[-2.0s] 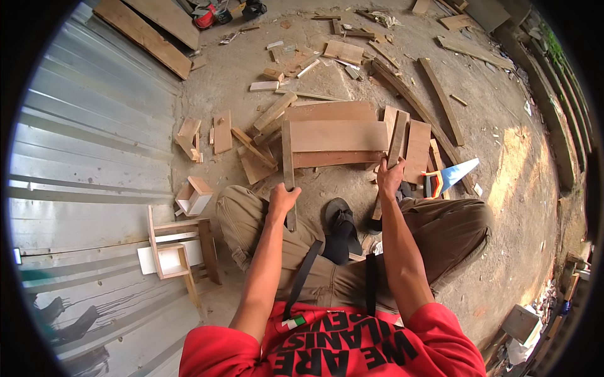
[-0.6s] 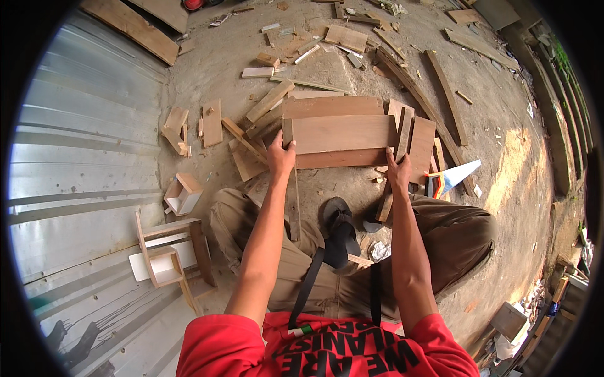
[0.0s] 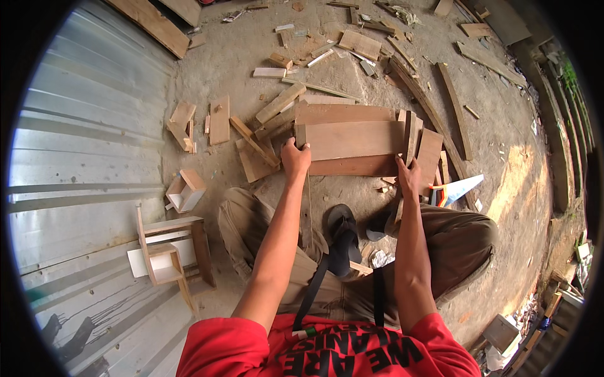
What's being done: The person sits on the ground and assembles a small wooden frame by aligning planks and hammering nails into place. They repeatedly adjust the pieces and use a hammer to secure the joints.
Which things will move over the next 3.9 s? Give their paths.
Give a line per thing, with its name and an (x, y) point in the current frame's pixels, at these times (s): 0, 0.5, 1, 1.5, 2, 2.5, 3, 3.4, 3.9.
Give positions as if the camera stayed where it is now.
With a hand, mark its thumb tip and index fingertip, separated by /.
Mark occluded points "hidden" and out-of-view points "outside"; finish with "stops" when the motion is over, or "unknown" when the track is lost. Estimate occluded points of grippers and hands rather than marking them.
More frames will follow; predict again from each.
light plywood panel: (353, 139) (353, 143) (341, 101) (279, 107) (249, 163) (269, 195) (263, 160) (262, 182) (256, 172)
brown wooden batten: (306, 190) (297, 187) (316, 204) (309, 247) (320, 264) (324, 268) (319, 251) (321, 256) (322, 251)
dark wooden batten: (408, 162) (407, 169) (424, 136) (375, 160) (409, 153) (408, 157) (404, 159) (406, 154) (400, 159)
left hand: (308, 145)/(297, 139) (301, 143)/(283, 140) (301, 133)/(317, 138) (333, 156)/(358, 178) (332, 157)/(371, 188) (303, 252)/(308, 202) (293, 193)/(285, 200) (323, 222)/(315, 196) (309, 210)/(306, 198)
right hand: (398, 155)/(402, 156) (400, 155)/(400, 159) (411, 126)/(401, 126) (362, 155)/(362, 159) (371, 171)/(379, 157) (372, 172)/(378, 163) (369, 180)/(375, 163) (365, 177)/(372, 163) (362, 179)/(368, 159)

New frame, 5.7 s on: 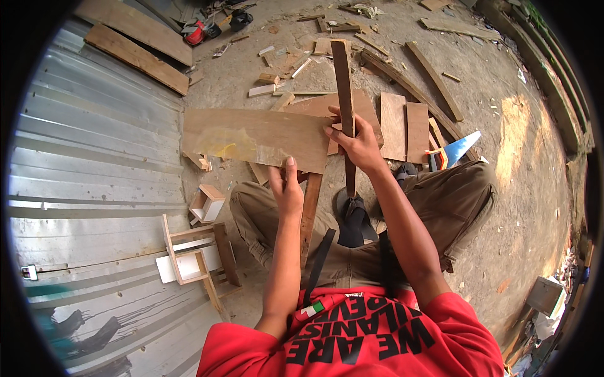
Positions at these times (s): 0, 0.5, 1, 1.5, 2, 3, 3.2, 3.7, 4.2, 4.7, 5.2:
light plywood panel: (257, 138) (257, 140) (276, 120) (306, 125) (315, 123) (311, 124) (313, 122) (305, 111) (304, 124) (313, 130) (313, 128)
brown wooden batten: (311, 203) (311, 206) (321, 188) (353, 160) (365, 150) stops
dark wooden batten: (347, 118) (349, 117) (358, 112) (365, 116) (370, 109) (384, 137) (375, 146) stops
left hand: (290, 159)/(288, 150) (289, 162)/(283, 150) (330, 140)/(326, 143) (349, 132)/(349, 135) (350, 137)/(349, 143) (359, 135)/(351, 106) (359, 136)/(352, 105) (351, 101)/(343, 99) (341, 90)/(338, 90) (363, 136)/(347, 100) (362, 134)/(351, 100)
right hand: (327, 129)/(329, 115) (328, 132)/(330, 121) (342, 112)/(345, 112) (353, 116)/(358, 119) (359, 111)/(365, 115) (372, 138)/(379, 139) (364, 152)/(373, 148) (362, 158)/(368, 156) stops

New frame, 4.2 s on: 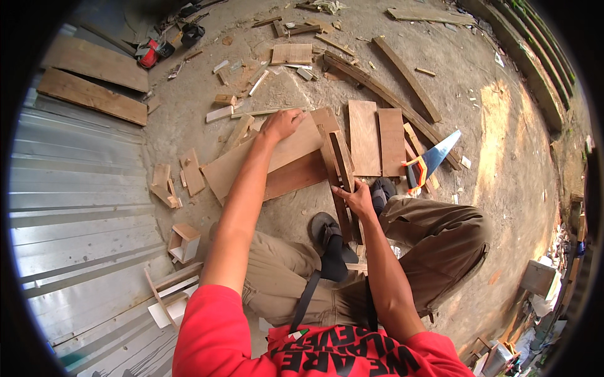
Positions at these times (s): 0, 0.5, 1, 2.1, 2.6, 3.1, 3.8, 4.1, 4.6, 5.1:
light plywood panel: (264, 156) (276, 163) (276, 161) (274, 161) (274, 160) (274, 160) (269, 160) stops
dark wooden batten: (347, 177) (346, 178) (346, 173) (344, 176) (345, 175) (388, 167) (361, 164) stops
left hand: (302, 112)/(298, 110) (331, 161)/(310, 121) (330, 159)/(314, 120) stops
right hand: (334, 188)/(339, 185) (336, 189)/(340, 185) (335, 188)/(338, 182) (333, 190)/(336, 182) (333, 187)/(337, 181) (378, 163)/(389, 162) (328, 188)/(341, 178) (327, 189)/(336, 178) stops

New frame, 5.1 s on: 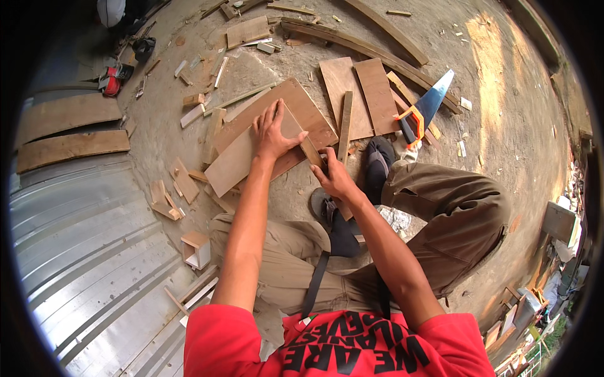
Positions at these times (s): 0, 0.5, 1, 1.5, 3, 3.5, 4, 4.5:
brown wooden batten: (314, 157) (316, 157) (324, 169) (313, 183) stops
left hand: (306, 135)/(280, 100) (310, 135)/(280, 98) (273, 173)/(246, 155) (220, 212)/(208, 202) unknown
right hand: (314, 167)/(321, 154) (316, 165)/(324, 150) (316, 148)/(336, 132) (243, 162)/(248, 137) unknown

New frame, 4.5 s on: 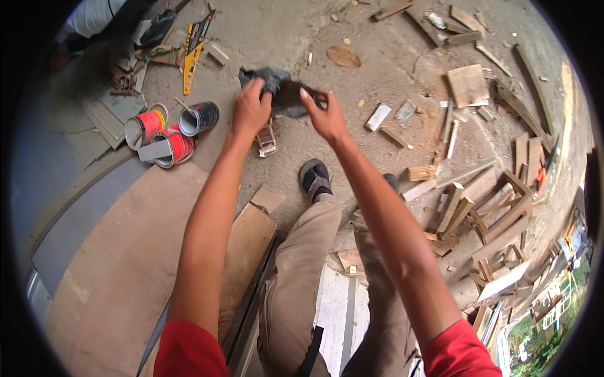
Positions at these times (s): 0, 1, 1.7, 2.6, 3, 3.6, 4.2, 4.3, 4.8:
black plastic bag: (282, 93) outside outside (514, 337) (532, 321) (563, 295) (573, 236) (571, 233) (525, 184)
right hand: (298, 97)/(317, 95) outside outside (514, 347)/(513, 340) (530, 335)/(532, 328) unknown

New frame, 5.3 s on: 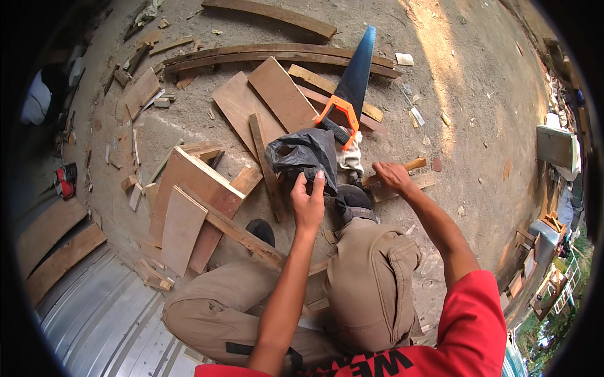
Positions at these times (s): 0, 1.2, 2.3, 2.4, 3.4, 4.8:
light plywood panel: (183, 230) (183, 230) (183, 230) (183, 230) (183, 236) (195, 246)
brown wooden batten: (234, 230) (234, 230) (234, 230) (234, 230) (234, 230) (226, 214)
wooden-handled claw hammer: (392, 173) (222, 300) (224, 292) (226, 293) (274, 209) (241, 205)
left hand: (320, 172)/(322, 177) (170, 293)/(171, 277) (177, 274)/(178, 270) (181, 278)/(183, 272) (221, 206)/(178, 187) (225, 203)/(180, 177)
right hand: (378, 173)/(376, 167) (180, 297)/(180, 299) (201, 300)/(226, 298) (199, 303)/(225, 299) (254, 209)/(265, 218) (230, 209)/(234, 210)

